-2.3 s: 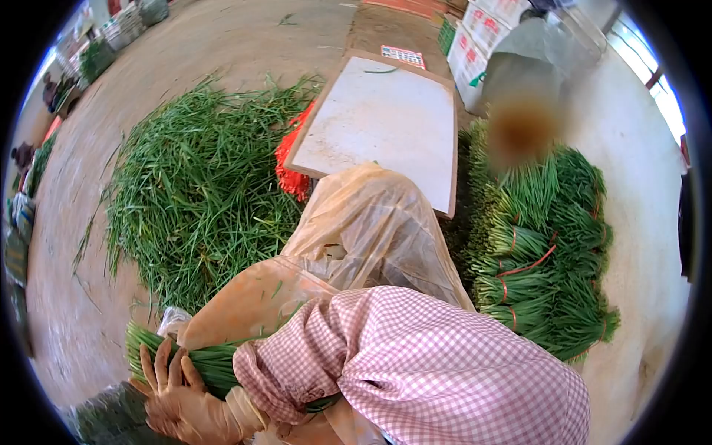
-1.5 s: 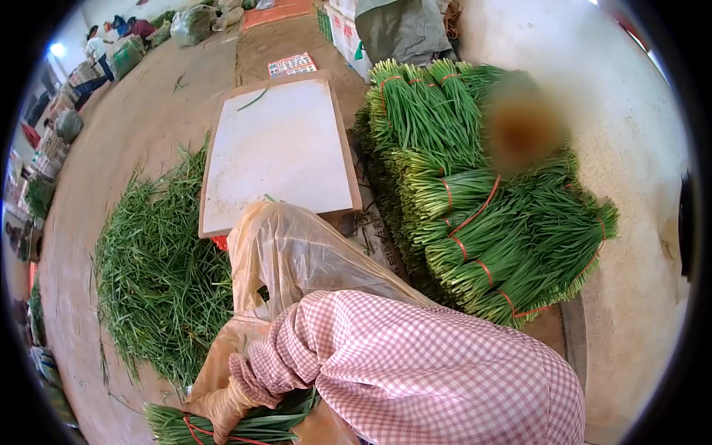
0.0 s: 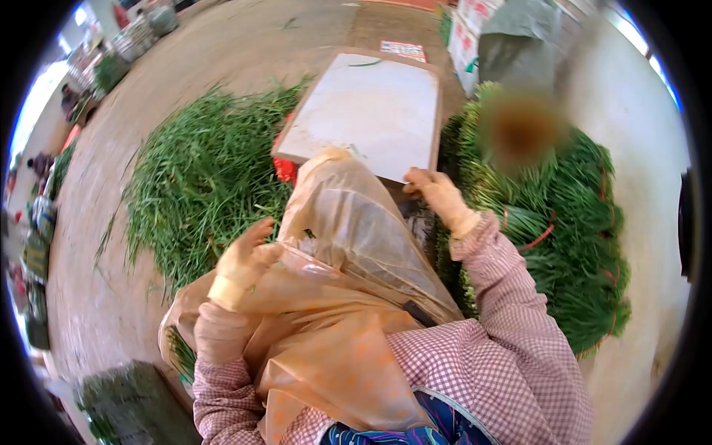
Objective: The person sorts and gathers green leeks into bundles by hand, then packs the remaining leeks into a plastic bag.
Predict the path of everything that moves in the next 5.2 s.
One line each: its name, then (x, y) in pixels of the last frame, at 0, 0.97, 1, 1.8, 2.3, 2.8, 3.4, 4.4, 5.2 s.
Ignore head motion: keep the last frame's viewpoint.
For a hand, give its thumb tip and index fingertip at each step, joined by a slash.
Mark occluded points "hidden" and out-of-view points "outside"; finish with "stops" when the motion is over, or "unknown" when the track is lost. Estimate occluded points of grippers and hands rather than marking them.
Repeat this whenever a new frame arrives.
red tie string: hidden hidden hidden (262, 126) (259, 98) (269, 90) (370, 65) hidden hidden
left hand: (278, 250)/(267, 219) (282, 254)/(276, 234) (279, 252)/(274, 232) (299, 250)/(289, 234) (277, 261)/(263, 239) (275, 264)/(262, 243) (274, 261)/(265, 241) (205, 344)/(183, 347) (211, 341)/(190, 341)
right hand: (412, 174)/(407, 179) (300, 187)/(316, 189) (293, 185)/(307, 186) (267, 115)/(269, 112) (273, 107)/(281, 107) (281, 96)/(283, 100) (367, 63)/(368, 65) (217, 362)/(220, 360) (224, 338)/(223, 337)

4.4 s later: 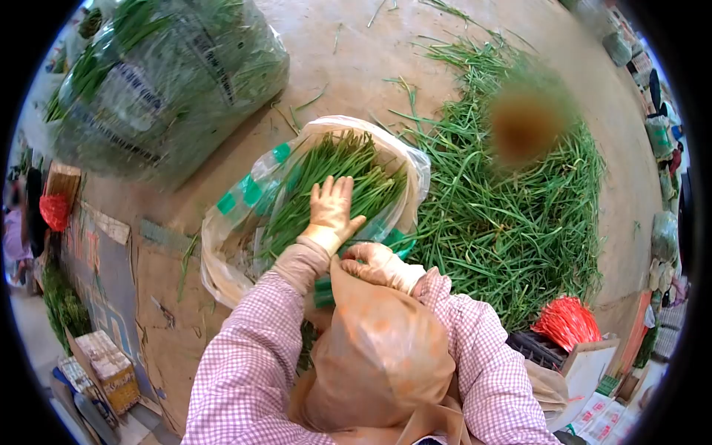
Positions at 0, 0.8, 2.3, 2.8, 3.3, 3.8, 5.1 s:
handful of green leeks: (350, 200) (361, 198) (364, 216) (443, 200) (460, 370) (508, 431) (410, 388)
left hand: (361, 220)/(348, 178) (358, 213)/(352, 175) (361, 208)/(364, 197) (335, 234)/(333, 224) (615, 385)/(616, 226) outside/(489, 429) (362, 444)/(371, 426)
right hand: (346, 266)/(346, 260) (370, 242)/(370, 239) (377, 190)/(384, 185) (498, 168)/(502, 166) (644, 260)/(635, 252) (607, 347)/(592, 337) (592, 374)/(598, 355)

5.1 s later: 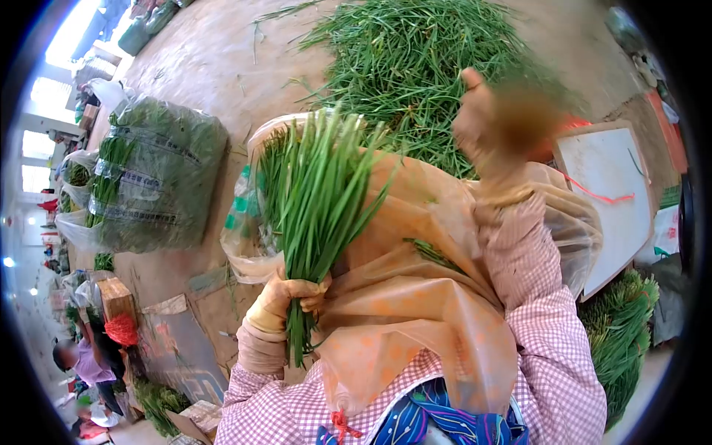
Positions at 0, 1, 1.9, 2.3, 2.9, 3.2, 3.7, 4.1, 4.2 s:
handful of green leeks: (320, 217) (330, 214) (339, 212) (349, 212) (359, 215) (375, 219) (346, 199) (354, 200) (353, 201)
left hand: (316, 287)/(321, 270) (323, 289)/(331, 271) (330, 288)/(339, 270) (338, 293)/(345, 271) (340, 288)/(344, 252) (342, 288)/(341, 242) (305, 262)/(309, 204) (311, 257)/(317, 208) (310, 257)/(317, 208)
right hand: (477, 99)/(456, 83) (389, 163)/(381, 158) (406, 140)/(399, 132) (408, 147)/(406, 124) (385, 171)/(375, 162) (466, 101)/(458, 111) (396, 155)/(384, 125) (413, 151)/(405, 137) (430, 133)/(422, 124)

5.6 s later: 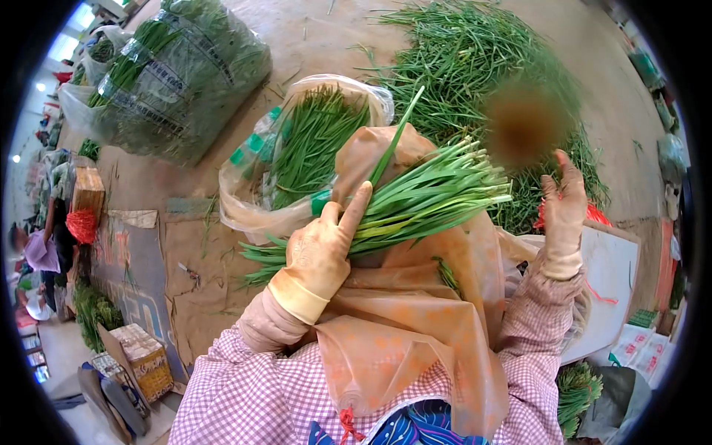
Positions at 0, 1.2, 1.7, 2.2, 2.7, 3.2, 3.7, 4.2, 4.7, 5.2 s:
handful of green leeks: (395, 211) (393, 225) (390, 223) (385, 223) (383, 229) (398, 221) (411, 214) (422, 215) (411, 249) (401, 273)
left hand: (334, 244)/(365, 184) (343, 240)/(370, 192) (346, 241)/(371, 194) (344, 241)/(373, 195) (347, 238)/(376, 189) (333, 242)/(365, 193) (333, 246)/(370, 195) (335, 254)/(364, 191) (353, 314)/(368, 241) (455, 239)/(452, 188)
right hand: (553, 170)/(557, 157) (507, 199)/(521, 181) (454, 198)/(454, 188) (477, 173)/(471, 169) (458, 198)/(459, 193) (560, 168)/(548, 166) (481, 171)/(479, 169) (518, 229)/(491, 212) (479, 196)/(449, 183) (484, 185)/(462, 167)

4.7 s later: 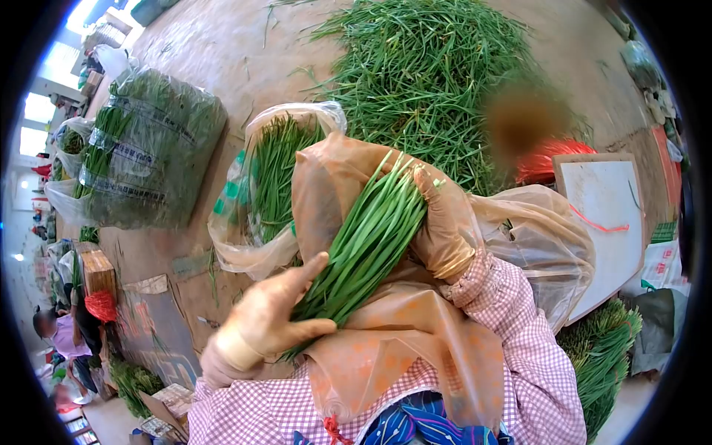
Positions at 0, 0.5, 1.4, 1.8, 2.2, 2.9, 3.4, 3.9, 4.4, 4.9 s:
handful of green leeks: (365, 245) (340, 288) (348, 333) (362, 334) (367, 292) (382, 246) (369, 248) (392, 173) (429, 177) (330, 241)
left hand: (328, 318)/(319, 248) (411, 221)/(392, 174) (426, 256)/(441, 201) (435, 267)/(448, 242) (421, 274)/(430, 257) (435, 218)/(442, 210) (427, 215)/(435, 207) (363, 56)/(372, 46) (423, 79)/(427, 71) (448, 108)/(458, 84)
right hand: (421, 172)/(391, 170) (419, 161)/(396, 151) (414, 211)/(420, 179) (420, 208)/(407, 189) (434, 187)/(411, 179) (415, 172)/(412, 172) (405, 164)/(410, 155) (494, 105)/(481, 105) (451, 158)/(445, 124) (514, 93)/(483, 83)

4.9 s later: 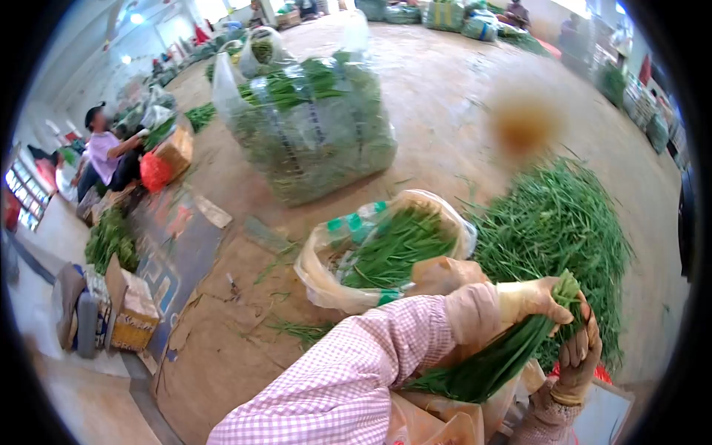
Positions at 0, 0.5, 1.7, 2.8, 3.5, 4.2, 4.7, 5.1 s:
handful of green leeks: (506, 350) (552, 340) (561, 342) hidden (596, 370) hidden hidden hidden
left hand: (572, 315)/(580, 300) (561, 258)/(567, 256) (558, 250)/(575, 243) (559, 255)/(559, 253) (410, 258)/(403, 247) (423, 239)/(402, 212) (419, 241)/(400, 210) (414, 240)/(402, 215)
right hand: (598, 320)/(588, 304) (580, 319)/(570, 306) (570, 345)/(565, 307) unknown

